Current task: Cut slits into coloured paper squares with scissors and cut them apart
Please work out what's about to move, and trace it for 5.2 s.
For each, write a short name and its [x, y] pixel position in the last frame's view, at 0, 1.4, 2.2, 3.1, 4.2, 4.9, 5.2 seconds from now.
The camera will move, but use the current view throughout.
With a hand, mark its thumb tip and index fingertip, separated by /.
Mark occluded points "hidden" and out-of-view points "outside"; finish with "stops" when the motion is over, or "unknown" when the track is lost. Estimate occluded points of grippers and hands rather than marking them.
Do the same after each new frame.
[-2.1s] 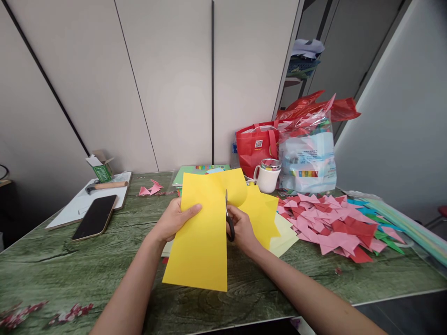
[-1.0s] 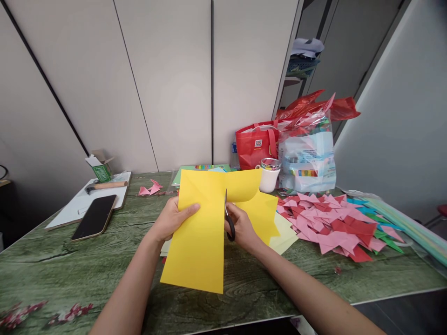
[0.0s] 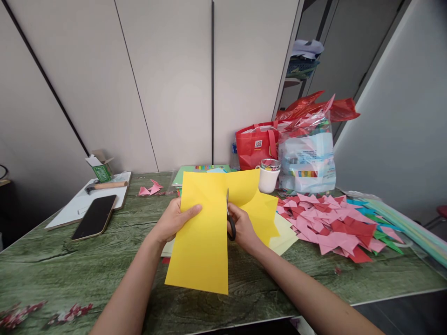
yellow paper sheet: [202, 229] [202, 230] [200, 226] [203, 248] stops
right hand: [216, 222]/[221, 216] [217, 219]/[222, 219] [216, 222]/[220, 219] [213, 230]/[210, 211] [215, 227]/[215, 215] [215, 227]/[217, 219] [215, 227]/[218, 220]

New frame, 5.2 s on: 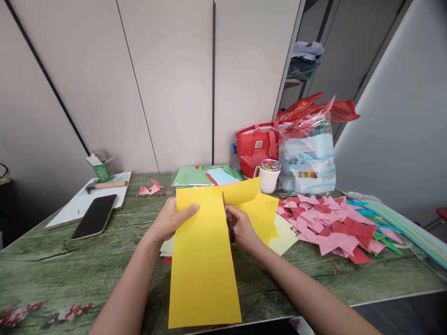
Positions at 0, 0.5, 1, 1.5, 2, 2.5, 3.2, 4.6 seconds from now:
black-handled scissors: [228, 220] [228, 219] [228, 219] [230, 219] [230, 219] [230, 219] [229, 216] [248, 200]
yellow paper sheet: [203, 249] [203, 248] [204, 248] [204, 253] [204, 253] [204, 253] [204, 249] [227, 224]
yellow paper half: hidden hidden hidden hidden [245, 195] [245, 195] [245, 195] [250, 229]
left hand: [200, 207]/[203, 201] [199, 207]/[203, 201] [200, 208]/[203, 202] [202, 210]/[205, 205] [202, 212]/[206, 206] [203, 212]/[206, 206] [200, 209]/[204, 202] [202, 226]/[185, 201]
right hand: [215, 227]/[218, 220] [215, 225]/[218, 220] [215, 225]/[218, 220] [217, 224]/[219, 216] [216, 225]/[219, 214] [217, 223]/[222, 217] [218, 220]/[223, 221] [247, 206]/[246, 200]

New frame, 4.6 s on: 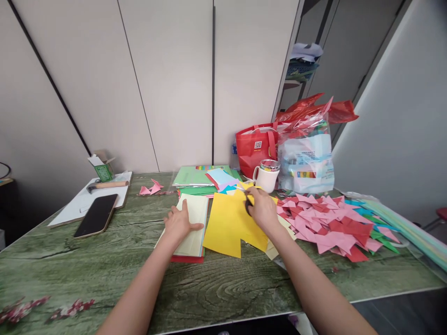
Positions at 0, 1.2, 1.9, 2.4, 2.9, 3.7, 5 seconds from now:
black-handled scissors: [247, 199] [250, 198] [242, 220] [235, 211] [236, 202] [243, 200] [253, 192]
yellow paper sheet: [227, 223] [246, 218] [250, 202] [250, 211] stops
creased pale cream paper square: [190, 221] [191, 221] [192, 197] [207, 209] [206, 208] [207, 195] [203, 179]
left hand: [202, 226]/[185, 201] [187, 213]/[176, 190] [185, 188]/[184, 185] [196, 196]/[201, 187] [195, 195]/[201, 187] [189, 199]/[189, 201] [185, 191]/[187, 191]
right hand: [246, 205]/[246, 199] [258, 199]/[248, 198] [250, 219]/[242, 216] [225, 200]/[215, 203] [225, 204]/[223, 200] [232, 200]/[234, 198] [244, 189]/[242, 186]

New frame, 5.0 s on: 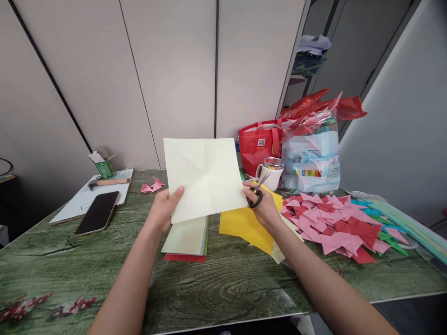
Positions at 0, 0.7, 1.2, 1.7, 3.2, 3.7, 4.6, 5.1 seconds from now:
black-handled scissors: [256, 191] [261, 191] [222, 225] [225, 222] stops
creased pale cream paper square: [205, 177] [210, 170] [193, 158] [210, 158] [212, 160] stops
left hand: [186, 189]/[189, 189] [194, 196]/[197, 195] [186, 187]/[189, 187] [195, 191]/[202, 192] [196, 192]/[203, 193] [195, 192]/[202, 194] stops
right hand: [247, 188]/[245, 184] [249, 188]/[252, 183] [211, 235]/[210, 227] [213, 230]/[212, 218] [213, 229]/[215, 218] stops

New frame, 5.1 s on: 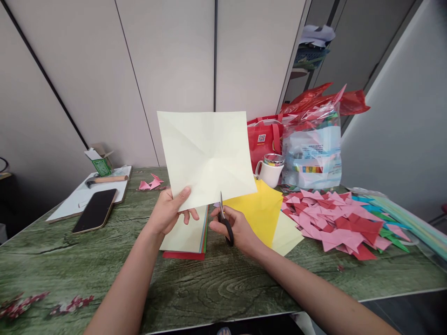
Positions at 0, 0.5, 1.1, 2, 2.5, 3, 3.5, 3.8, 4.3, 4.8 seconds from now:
left hand: [193, 190]/[199, 194] [193, 190]/[198, 193] [194, 190]/[197, 193] [195, 192]/[199, 198] [195, 192]/[199, 197] [195, 192]/[199, 198] [196, 193]/[199, 200] [200, 195]/[199, 203] stops

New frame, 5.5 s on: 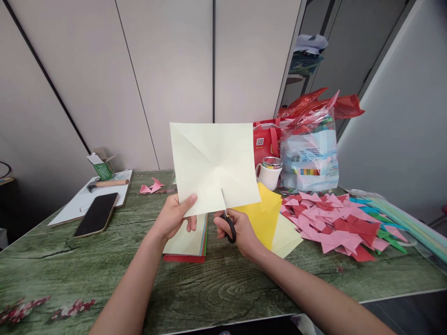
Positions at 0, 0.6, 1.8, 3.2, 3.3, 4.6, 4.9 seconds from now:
creased pale cream paper square: [214, 167] [209, 171] stops
left hand: [200, 197]/[199, 208] [192, 194]/[194, 188] stops

